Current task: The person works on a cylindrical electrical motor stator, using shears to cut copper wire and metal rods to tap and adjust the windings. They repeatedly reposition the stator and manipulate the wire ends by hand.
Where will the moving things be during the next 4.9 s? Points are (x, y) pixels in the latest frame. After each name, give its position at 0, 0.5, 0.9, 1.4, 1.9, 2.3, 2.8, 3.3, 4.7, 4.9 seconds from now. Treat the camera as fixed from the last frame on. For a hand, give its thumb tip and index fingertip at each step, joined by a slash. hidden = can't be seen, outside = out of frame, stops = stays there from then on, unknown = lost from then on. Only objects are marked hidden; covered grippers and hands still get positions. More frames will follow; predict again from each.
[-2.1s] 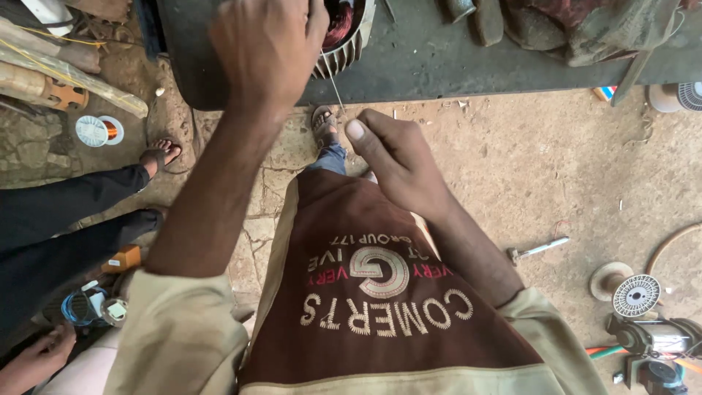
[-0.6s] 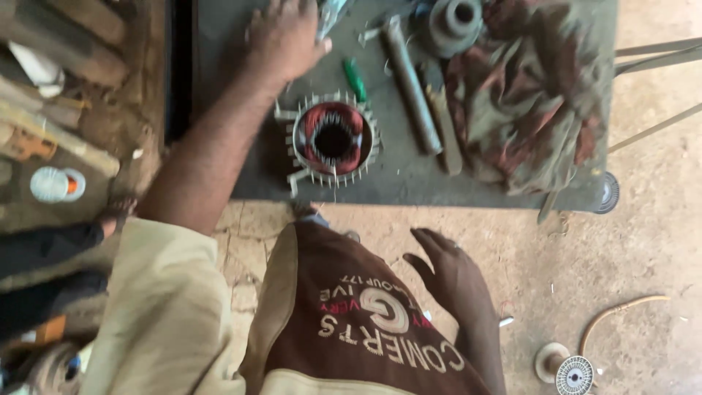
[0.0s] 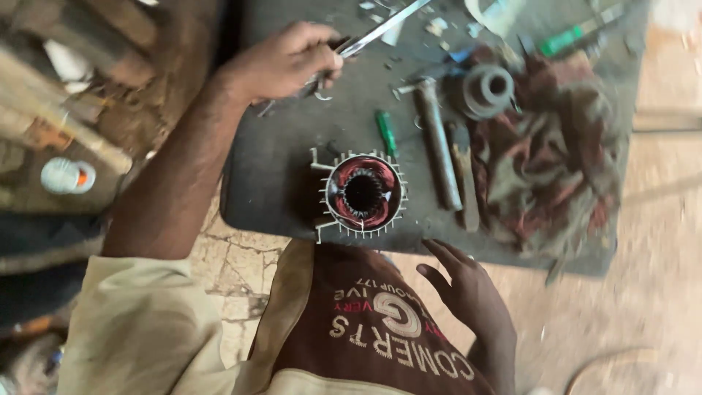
large metal shears: (342, 52) (414, 170) (466, 226) (479, 221) (472, 226) (473, 225) (459, 227) (456, 234) (425, 258) (413, 253)
left hand: (339, 59)/(343, 65) (398, 200)/(436, 188) (455, 239)/(459, 227) (346, 212)/(317, 203) (356, 219)/(334, 208) (350, 213)/(339, 193) (359, 193)/(351, 181) (351, 186)/(354, 178) (333, 161)/(319, 172) (341, 153)/(336, 160)
right hand: (420, 268)/(426, 240) (440, 254)/(425, 233) (441, 308)/(435, 278) (438, 288)/(444, 272) (434, 293)/(439, 276) (435, 290)/(441, 276) (434, 303)/(438, 287) (432, 305)/(440, 294) (456, 300)/(430, 299) (455, 280)/(422, 296)

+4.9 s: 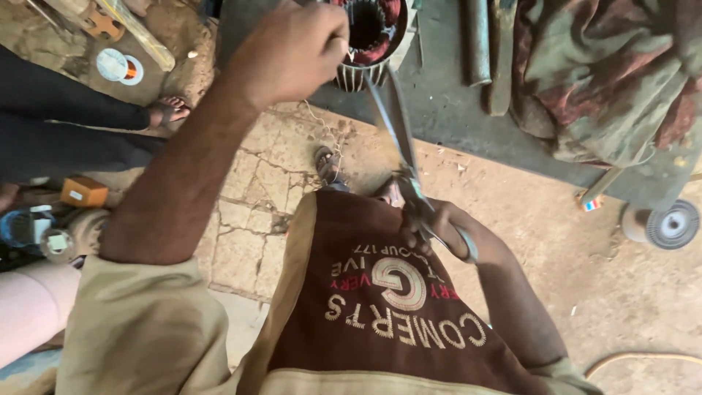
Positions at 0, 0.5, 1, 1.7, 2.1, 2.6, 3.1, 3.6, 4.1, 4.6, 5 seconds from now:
large metal shears: (408, 181) (400, 162) (407, 160) (395, 155) (392, 162) (390, 154) (391, 153) (462, 123) (554, 52) (542, 57) (542, 57)
thin white binding cord: hidden (370, 58) (379, 74) (369, 76) (363, 79) (363, 75) (359, 78) (309, 131) (347, 155) (385, 178) (510, 104)
left hand: (339, 40)/(334, 51) (361, 63)/(360, 62) (375, 79)/(377, 77) (361, 83)/(366, 83) (356, 83)/(361, 85) (355, 84)/(362, 86) (353, 87)/(361, 89) (308, 135)/(312, 131) (378, 169)/(384, 169) (364, 167)/(375, 167) (290, 146)/(245, 102)
right hand: (446, 218)/(410, 231) (439, 182)/(406, 212) (445, 183)/(409, 212) (424, 184)/(407, 208) (416, 183)/(409, 212) (426, 180)/(403, 206) (421, 177)/(403, 204) (457, 172)/(452, 166) (580, 93)/(584, 68) (433, 205)/(426, 210) (517, 123)/(501, 132)

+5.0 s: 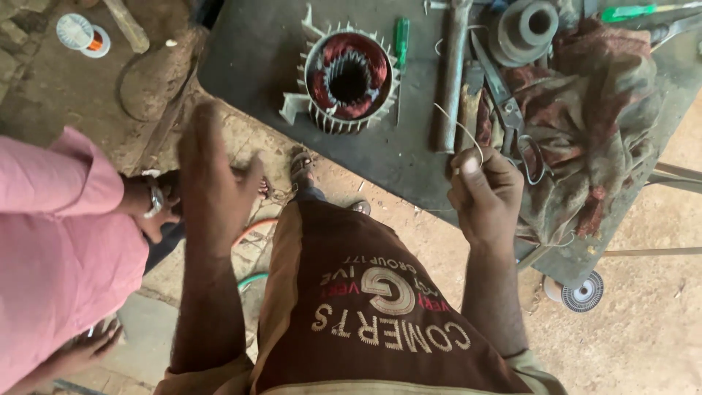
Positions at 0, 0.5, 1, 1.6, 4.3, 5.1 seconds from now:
finned motor stator with copper windings: (349, 80) (353, 94) (315, 61) (327, 96) hidden (440, 38)
thin white binding cord: (472, 143) (433, 92) (433, 135) (433, 182) (420, 145) hidden
left hand: (261, 153)/(221, 102) (300, 128)/(295, 101) (310, 23)/(307, 3) (386, 110)/(384, 86) (353, 80)/(344, 61) (400, 145)/(404, 127)
right hand: (477, 161)/(462, 167) (433, 103)/(420, 84) (398, 134)/(382, 130) (428, 198)/(406, 185) (422, 165)/(417, 174) (574, 97)/(562, 112)

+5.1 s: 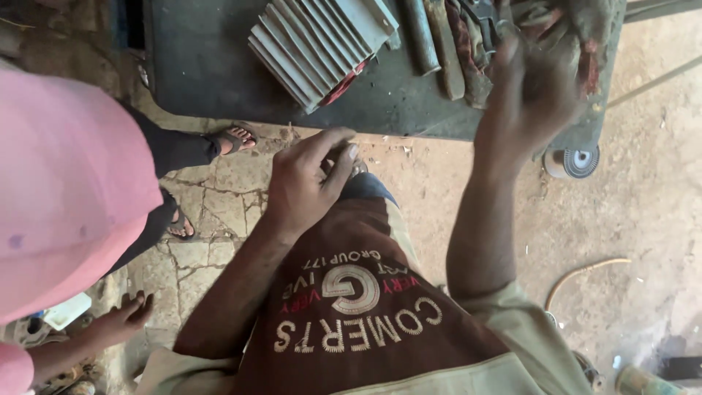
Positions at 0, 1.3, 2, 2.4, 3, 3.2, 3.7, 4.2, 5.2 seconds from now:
thin white binding cord: hidden (358, 112) (351, 134) (356, 143) (342, 138) (334, 135) (340, 137) (337, 137) (344, 134)
left hand: (356, 150)/(353, 130) (392, 184)/(383, 168) (347, 165)/(365, 174) (349, 164)/(364, 172) (338, 157)/(347, 156) (333, 150)/(339, 153) (336, 153)/(342, 159) (330, 152)/(336, 152) (345, 151)/(346, 142)
right hand: (511, 40)/(504, 59) (364, 116)/(374, 123) (364, 127)/(374, 90) (352, 135)/(369, 88) (345, 150)/(355, 95) (357, 136)/(370, 89) (348, 157)/(354, 108) (351, 163)/(358, 106) (382, 115)/(382, 110)

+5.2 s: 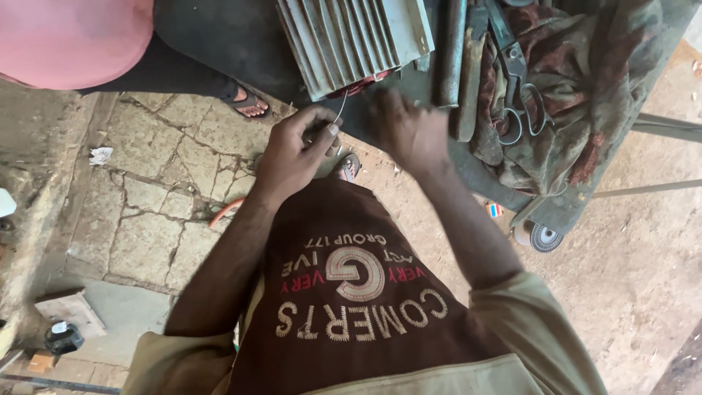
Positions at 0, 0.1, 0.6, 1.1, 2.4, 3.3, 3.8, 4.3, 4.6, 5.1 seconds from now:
thin white binding cord: (340, 112) (341, 107) (352, 103) (345, 104) (345, 116) (340, 118) (337, 116) (338, 115) (336, 110) (337, 105)
left hand: (336, 130)/(339, 121) (333, 125)/(338, 115) (347, 109)/(352, 87) (344, 112)/(350, 99) (328, 110)/(329, 88) (333, 126)/(336, 106) stops
right hand: (384, 104)/(385, 100) (366, 120)/(368, 115) (366, 122)/(370, 118) (394, 103)/(386, 102) (380, 129)/(376, 129) (353, 104)/(378, 103) (348, 101)/(369, 108) (349, 102)/(370, 111) (349, 97)/(368, 105) (364, 85)/(370, 88)

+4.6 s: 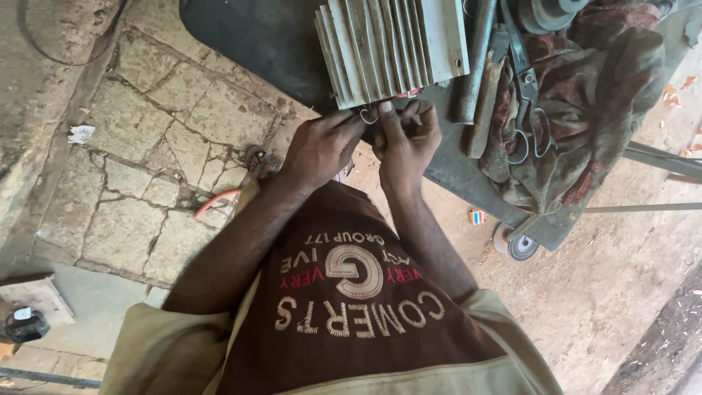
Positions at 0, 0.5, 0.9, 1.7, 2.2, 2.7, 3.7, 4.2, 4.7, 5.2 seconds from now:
thin white binding cord: (367, 116) (367, 112) (373, 106) (369, 101) (376, 105) (375, 105) (373, 107) (370, 110) (363, 102) (361, 101)
left hand: (357, 134)/(370, 117) (361, 135)/(367, 116) (368, 127)/(372, 110) (368, 123)/(370, 106) (368, 122)/(372, 105) (369, 122)/(371, 106) (362, 127)/(367, 109) (371, 127)/(369, 107) (359, 117)/(359, 103) (355, 116)/(356, 102)
right hand: (387, 106)/(403, 117) (398, 97)/(404, 101) (392, 127)/(391, 96) (395, 129)/(390, 91) (401, 126)/(398, 91) (421, 103)/(420, 82) (436, 94)/(432, 88) (415, 101)/(403, 100) (377, 113)/(379, 105) (368, 106)/(365, 106)

